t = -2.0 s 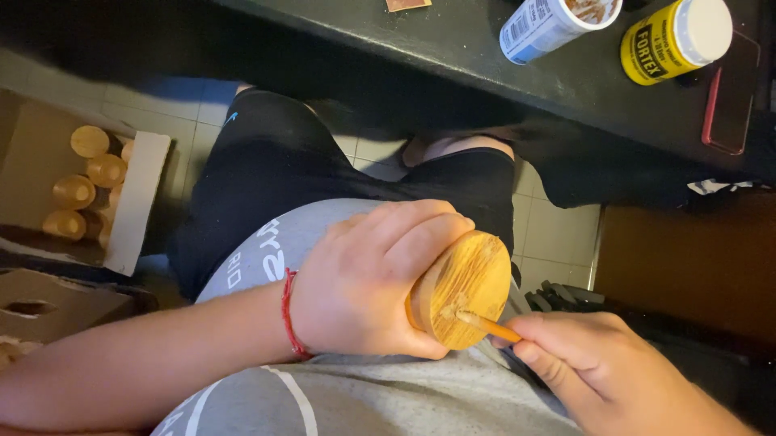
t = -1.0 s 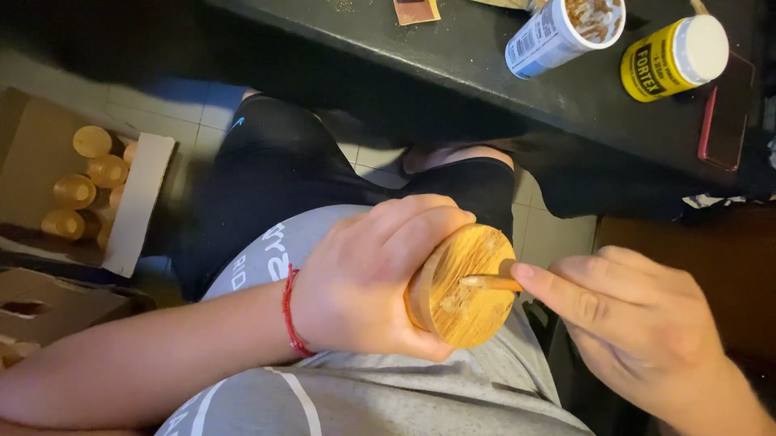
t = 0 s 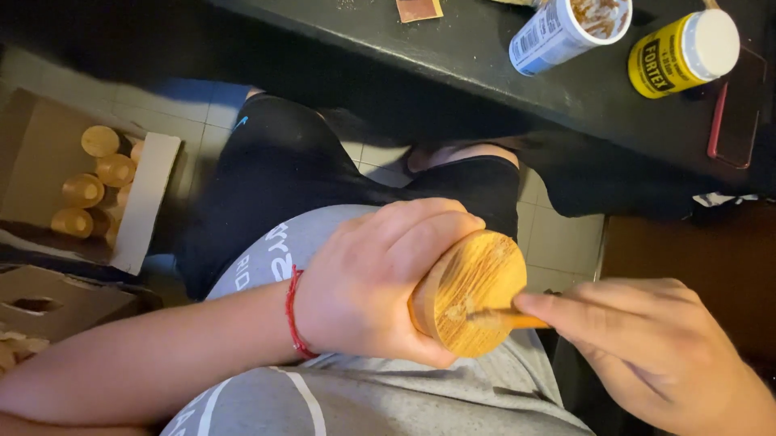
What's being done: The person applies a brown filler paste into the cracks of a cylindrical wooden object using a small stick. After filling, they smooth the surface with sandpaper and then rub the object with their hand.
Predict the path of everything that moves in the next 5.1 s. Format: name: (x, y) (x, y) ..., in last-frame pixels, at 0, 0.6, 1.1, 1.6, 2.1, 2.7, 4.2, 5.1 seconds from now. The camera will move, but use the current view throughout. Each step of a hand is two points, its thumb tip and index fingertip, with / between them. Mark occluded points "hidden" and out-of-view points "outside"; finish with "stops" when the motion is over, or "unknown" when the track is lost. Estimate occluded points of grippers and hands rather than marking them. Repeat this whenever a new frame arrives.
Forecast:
cylindrical wooden container: (470, 293) (464, 282) (464, 274) (460, 273) (460, 273) (459, 274) (474, 268) (460, 274)
thin orange stick: (533, 321) (498, 334) (498, 321) (513, 330) (542, 334) (525, 335) (661, 309) (608, 235)
left hand: (465, 346)/(473, 226) (456, 344)/(472, 203) (455, 331)/(464, 197) (458, 324)/(464, 203) (455, 333)/(459, 195) (458, 332)/(459, 199) (481, 347)/(479, 206) (478, 352)/(480, 226)
right hand: (568, 323)/(525, 292) (563, 353)/(507, 322) (542, 334)/(509, 314) (541, 363)/(546, 338) (524, 349)/(547, 334) (565, 362)/(528, 330) (738, 334)/(700, 286) (557, 269)/(566, 231)

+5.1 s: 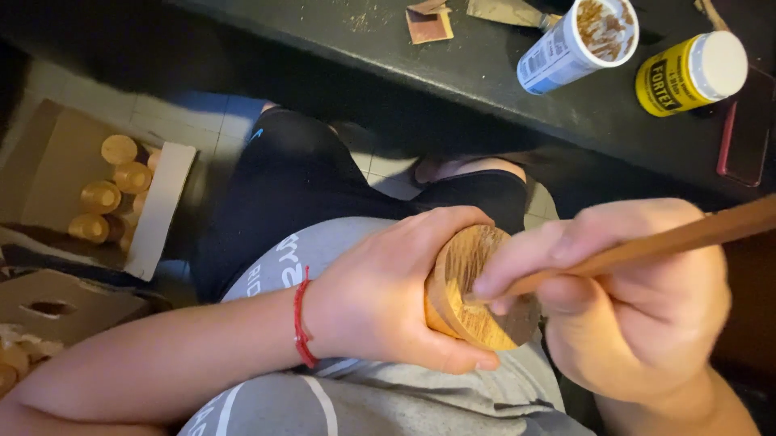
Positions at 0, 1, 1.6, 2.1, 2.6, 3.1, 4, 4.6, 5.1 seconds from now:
cylindrical wooden container: (470, 288) (478, 286) (466, 288) (472, 322) (477, 324) (472, 281) outside (492, 14) (480, 17)
thin orange stick: (618, 256) (663, 313) (650, 360) (604, 270) (611, 304) (710, 259) outside (751, 128) (667, 160)
left hand: (488, 366)/(491, 241) (484, 365)/(492, 225) (459, 363)/(479, 220) (453, 391)/(493, 256) (464, 408)/(491, 249) (440, 364)/(480, 213) (405, 29)/outside (496, 82)/outside (491, 84)/outside
right hand: (568, 288)/(577, 250) (607, 324)/(608, 296) (562, 351)/(574, 306) (552, 281)/(497, 243) (541, 289)/(508, 280) (649, 304)/(662, 286) outside (767, 192)/(756, 163) (633, 182)/(635, 165)

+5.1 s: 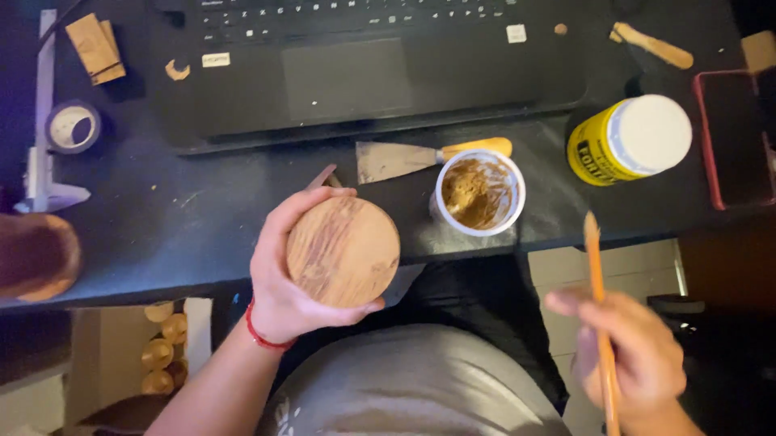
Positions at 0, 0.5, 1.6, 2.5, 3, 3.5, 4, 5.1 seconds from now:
cylindrical wooden container: (343, 252) outside outside outside outside outside outside outside
thin orange stick: (601, 321) (278, 252) (275, 234) stops
white plastic cup of brown filler: (478, 193) (478, 193) (392, 186) (419, 185) stops
folded brown sandpaper: (325, 179) (325, 179) (325, 179) (325, 179) (325, 149) (272, 176) (289, 225) outside
left hand: (380, 307)/(326, 193) outside/(135, 427) outside/(289, 390) outside outside outside/(263, 426) outside outside/(318, 425)
right hand: (584, 326)/(579, 307) (301, 256)/(317, 270) (366, 227)/(394, 162) (296, 291)/(298, 216) (279, 240)/(287, 154) (268, 270)/(238, 232) (265, 332)/(246, 326) outside

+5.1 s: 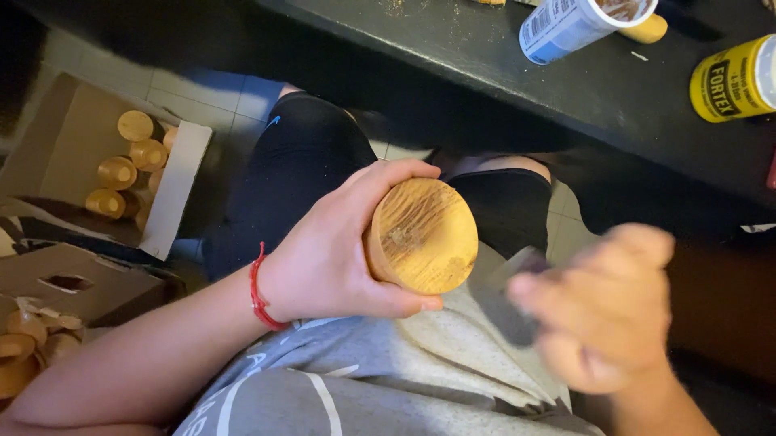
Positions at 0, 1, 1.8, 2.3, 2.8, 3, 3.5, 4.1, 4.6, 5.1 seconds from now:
cylindrical wooden container: (422, 236) (407, 237) (238, 189) (87, 189) (282, 216) (344, 221) (398, 247) (392, 242) (395, 242) (404, 252)
folded brown sandpaper: (512, 294) (468, 288) (366, 195) (236, 170) (408, 141) (431, 173) (472, 193) (457, 222) (481, 234) (453, 268)
left hand: (431, 307)/(431, 173) (421, 306)/(418, 173) (295, 251)/(202, 113) (167, 240)/(21, 114) (321, 285)/(269, 136) (378, 295)/(342, 149) (421, 322)/(402, 175) (417, 318)/(395, 170) (418, 315)/(401, 174) (426, 319)/(418, 186)
right hand: (564, 302)/(517, 288) (493, 270)/(445, 256) (391, 204)/(317, 123) (271, 168)/(152, 94) (427, 156)/(447, 107) (441, 188)/(461, 144) (498, 232)/(521, 218) (467, 259)/(455, 220) (485, 222)/(478, 227) (473, 303)/(451, 297)

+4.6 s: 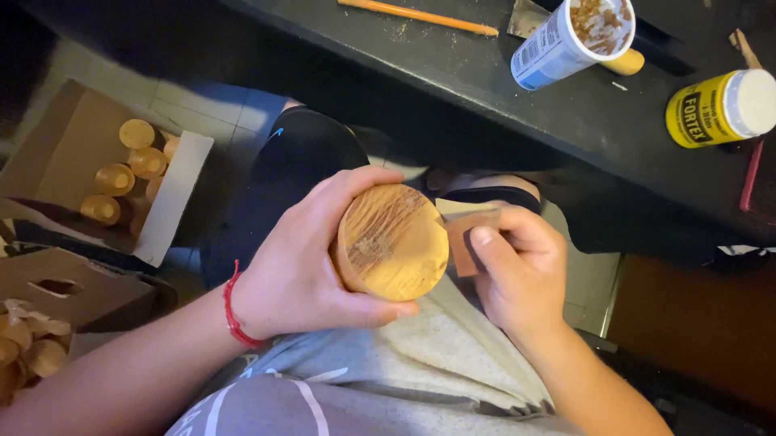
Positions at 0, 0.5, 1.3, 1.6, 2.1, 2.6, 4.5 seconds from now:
cylindrical wooden container: (392, 242) (400, 251) (401, 244) (403, 246) (405, 247) (402, 245) (415, 270)
folded brown sandpaper: (470, 241) (443, 270) (434, 263) (426, 266) (422, 282) hidden (415, 211)
left hand: (410, 311)/(399, 180) (418, 315)/(414, 192) (414, 303)/(411, 189) (419, 307)/(415, 193) (415, 297)/(414, 190) (419, 305)/(412, 195) (428, 306)/(399, 142)
right hand: (475, 228)/(468, 234) (462, 302)/(442, 295) (457, 319)/(436, 296) (449, 308)/(429, 290) (455, 305)/(438, 289) (457, 257)/(448, 239) (425, 257)/(416, 238)

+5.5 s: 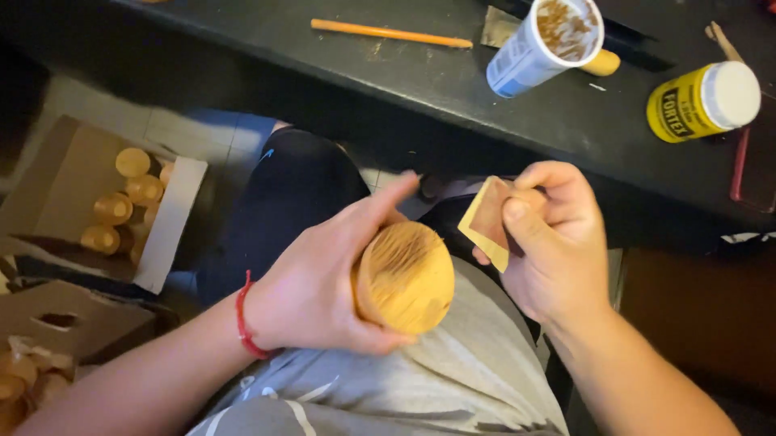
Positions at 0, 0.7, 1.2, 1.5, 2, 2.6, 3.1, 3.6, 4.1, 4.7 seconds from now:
cylindrical wooden container: (405, 277) (412, 289) (420, 295) (423, 298) (415, 285) (414, 288) (402, 272) (409, 268) (404, 269) (402, 248)
folded brown sandpaper: (491, 222) (466, 226) (476, 234) (476, 251) (457, 272) (441, 286) (435, 281) (432, 294) (436, 280) (436, 261)
left hand: (407, 341)/(413, 184) (411, 348)/(441, 231) (411, 360)/(459, 229) (416, 361)/(466, 237) (416, 350)/(451, 225) (418, 346)/(445, 233) (410, 337)/(428, 229) (413, 330)/(435, 224) (412, 331)/(429, 222) (410, 315)/(427, 208)
right hand: (509, 210)/(520, 193) (476, 277)/(482, 208) (482, 247)/(489, 207) (470, 243)/(483, 237) (457, 292)/(453, 281) (457, 322)/(438, 302) (458, 322)/(441, 306) (462, 335)/(445, 318) (451, 320)/(437, 303) (454, 308)/(438, 295)

